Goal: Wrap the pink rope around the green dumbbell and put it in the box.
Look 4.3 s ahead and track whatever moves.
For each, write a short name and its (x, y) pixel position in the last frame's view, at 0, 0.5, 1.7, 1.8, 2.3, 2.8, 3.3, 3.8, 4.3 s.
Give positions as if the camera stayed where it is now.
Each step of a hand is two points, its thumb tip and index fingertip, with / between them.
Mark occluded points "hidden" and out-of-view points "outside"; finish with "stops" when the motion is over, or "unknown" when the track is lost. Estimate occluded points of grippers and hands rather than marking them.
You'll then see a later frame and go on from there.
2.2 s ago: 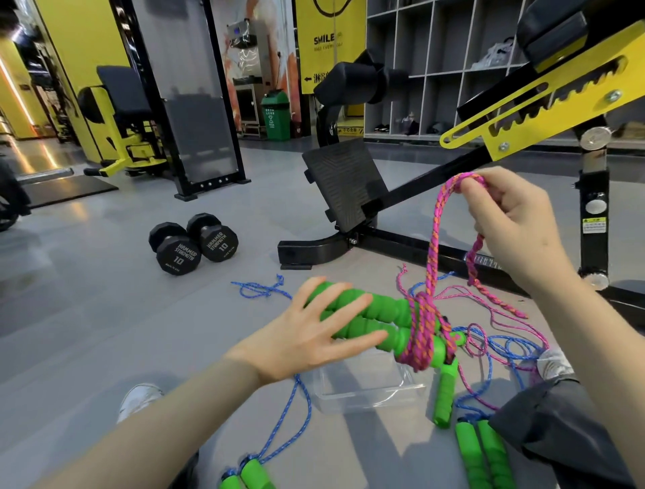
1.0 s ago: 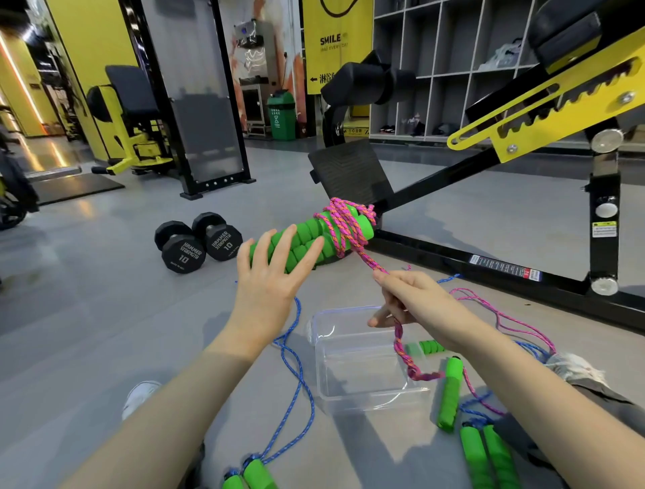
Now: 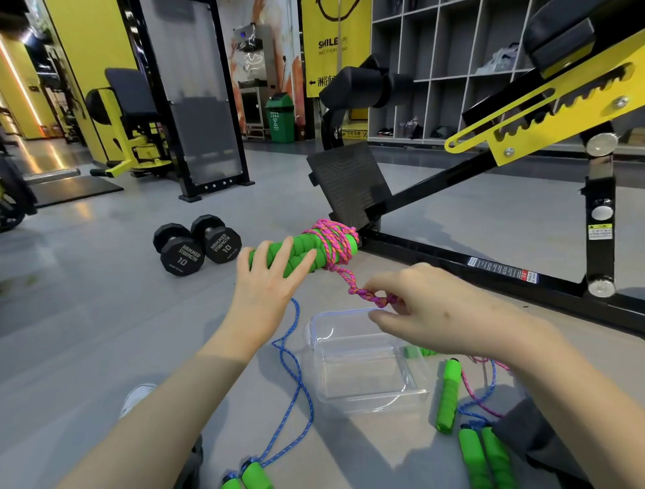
pink jump rope with green handles: (310, 251) (392, 300) (379, 249) (360, 245) (334, 241) (341, 243) (360, 248) (366, 250) (365, 252)
left hand: (261, 277)/(302, 243) (353, 288)/(363, 293) (333, 267)/(348, 250) (319, 265)/(336, 247) (289, 272)/(310, 245) (292, 257)/(316, 243) (329, 253)/(344, 252) (341, 256)/(354, 255) (338, 256)/(351, 258)
right hand: (364, 300)/(363, 299) (409, 237)/(398, 245) (380, 272)/(381, 295) (373, 278)/(354, 291) (360, 290)/(356, 301) (360, 283)/(358, 273) (402, 244)/(400, 242) (409, 238)/(409, 238) (399, 241)/(411, 249)

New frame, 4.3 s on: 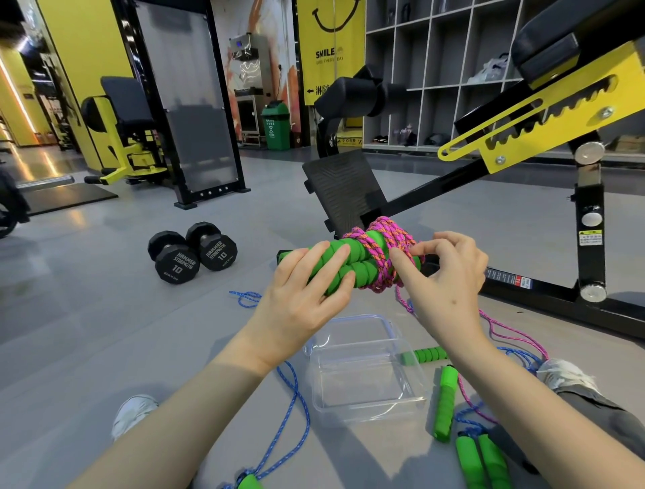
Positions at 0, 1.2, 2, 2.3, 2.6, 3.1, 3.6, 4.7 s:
pink jump rope with green handles: (360, 260) (362, 267) (363, 267) (359, 264) (356, 257) (361, 261) (359, 256) (357, 278)
left hand: (333, 265)/(346, 267) (340, 272)/(350, 275) (340, 272)/(352, 274) (335, 268)/(346, 271) (330, 262)/(343, 263) (336, 266)/(347, 268) (331, 262)/(345, 261) (323, 282)/(342, 280)
right hand: (393, 249)/(406, 257) (389, 256)/(405, 258) (394, 258)/(399, 261) (391, 262)/(386, 255) (390, 254)/(386, 238) (392, 261)/(400, 250) (393, 251)/(403, 246) (386, 294)/(387, 263)

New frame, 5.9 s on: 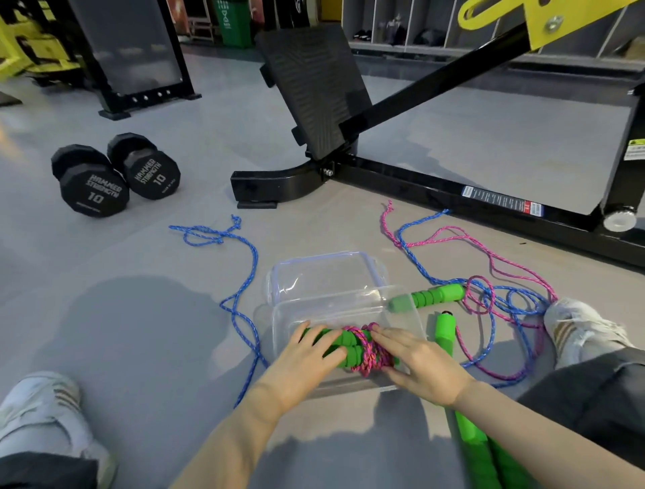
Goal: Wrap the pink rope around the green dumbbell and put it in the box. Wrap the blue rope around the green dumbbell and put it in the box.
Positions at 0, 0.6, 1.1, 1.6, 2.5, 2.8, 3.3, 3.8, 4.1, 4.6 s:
pink jump rope with green handles: (353, 349) (371, 413) (371, 386) (369, 393) (353, 401) (350, 407) (342, 414) (344, 408) (342, 400) (342, 400)
blue jump rope with green handles: (492, 459) (492, 459) (492, 459) (492, 459) (492, 459) (492, 459) (492, 459) (492, 459) (492, 459) outside
clear plastic box: (348, 338) (362, 403) (360, 396) (362, 400) (359, 410) (360, 416) (354, 401) (357, 379) (356, 375) (355, 370)
left hand: (302, 381)/(336, 355) (337, 452)/(352, 416) (338, 398)/(364, 367) (349, 405)/(359, 365) (302, 415)/(293, 420) (265, 446)/(306, 391) (320, 479)/(334, 436) (326, 464)/(331, 422) outside/(337, 416) (335, 482)/(336, 404)
right hand: (386, 373)/(371, 334) (408, 431)/(390, 385) (420, 427)/(398, 391) (380, 428)/(399, 384) (454, 444)/(425, 417) (385, 440)/(385, 419) (455, 444)/(439, 409) (469, 465)/(448, 434) (456, 443)/(429, 398) outside/(458, 416)

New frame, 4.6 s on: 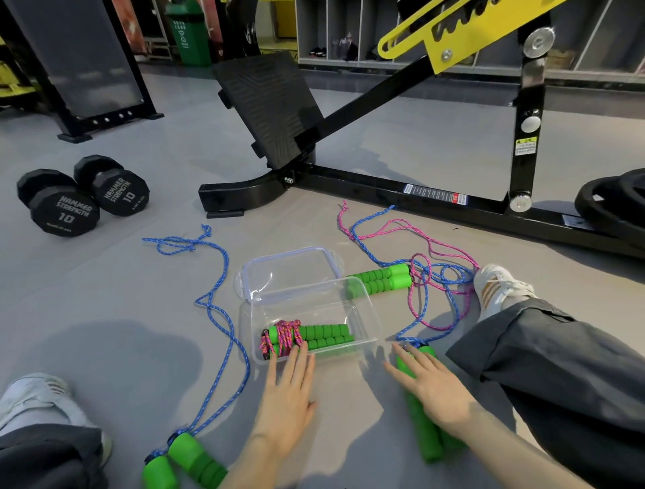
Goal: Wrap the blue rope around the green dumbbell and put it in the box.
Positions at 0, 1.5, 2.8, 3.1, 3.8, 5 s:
blue jump rope with green handles: (430, 405) (326, 420) (308, 364) (292, 339) (115, 201) outside
left hand: (304, 428)/(301, 367) (302, 485)/(297, 453) (254, 408)/(308, 355) (241, 343)/(296, 321) (50, 232)/(120, 180) outside
right hand: (455, 408)/(397, 362) (357, 429)/(338, 382) (343, 392)/(320, 330) (320, 379)/(319, 276) (377, 299)/(387, 315) unknown

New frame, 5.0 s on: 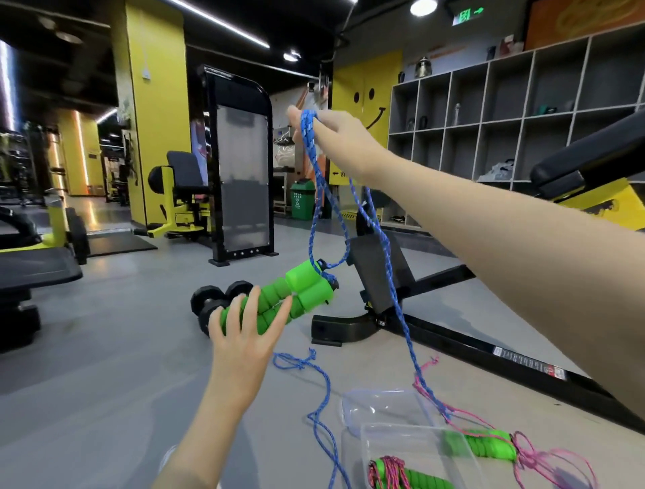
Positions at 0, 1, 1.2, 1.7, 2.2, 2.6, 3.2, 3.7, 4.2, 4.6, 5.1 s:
blue jump rope with green handles: (277, 300) (378, 337) (389, 332) (382, 317) (394, 338) (412, 339) (428, 331) (389, 316) (374, 314) (382, 327) (420, 343)
left hand: (240, 323)/(274, 290) (336, 345)/(379, 326) (344, 343)/(391, 319) (350, 326)/(382, 308) (361, 338)/(393, 328) (380, 334)/(398, 319) (393, 328)/(413, 310) (354, 322)/(373, 301) (336, 326)/(349, 301) (346, 330)/(359, 313) (387, 335)/(408, 321)
right hand: (290, 109)/(296, 146) (440, 316)/(431, 312) (437, 294)/(408, 312) (406, 355)/(413, 369) (424, 338)/(444, 349) (437, 309)/(449, 318) (449, 346)/(457, 346) (419, 360)/(410, 373) (438, 352)/(443, 386) (452, 291)/(455, 317) (459, 259)/(463, 282)

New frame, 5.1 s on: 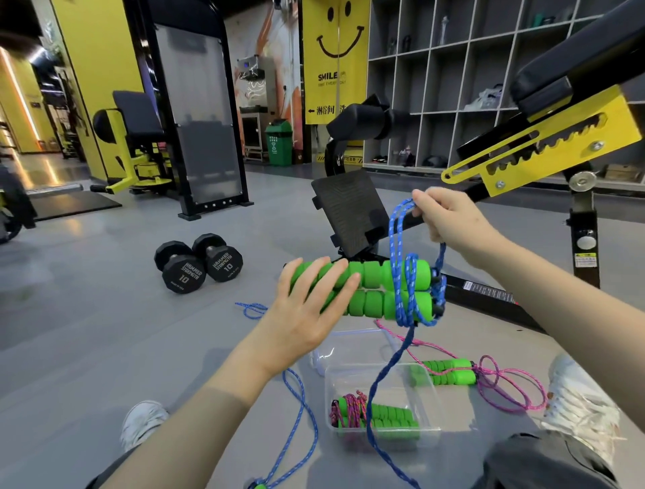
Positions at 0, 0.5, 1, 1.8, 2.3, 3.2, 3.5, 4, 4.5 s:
blue jump rope with green handles: (363, 289) (352, 261) (297, 263) (314, 279) (358, 286) (319, 262) (299, 263) (296, 264) (323, 274)
left hand: (322, 284)/(347, 265) (309, 266)/(330, 244) (264, 273)/(281, 248) (280, 283)/(299, 262) (318, 286)/(342, 269) (283, 271)/(304, 251) (266, 274)/(285, 251) (263, 279)/(282, 253) (292, 285)/(314, 261)
right hand: (413, 189)/(416, 216) (389, 289)/(381, 303) (355, 309)/(343, 329) (365, 217)/(372, 242) (403, 207)/(406, 229) (377, 289)/(363, 318) (366, 314)/(355, 336) (375, 298)/(380, 318) (391, 225)/(402, 243)

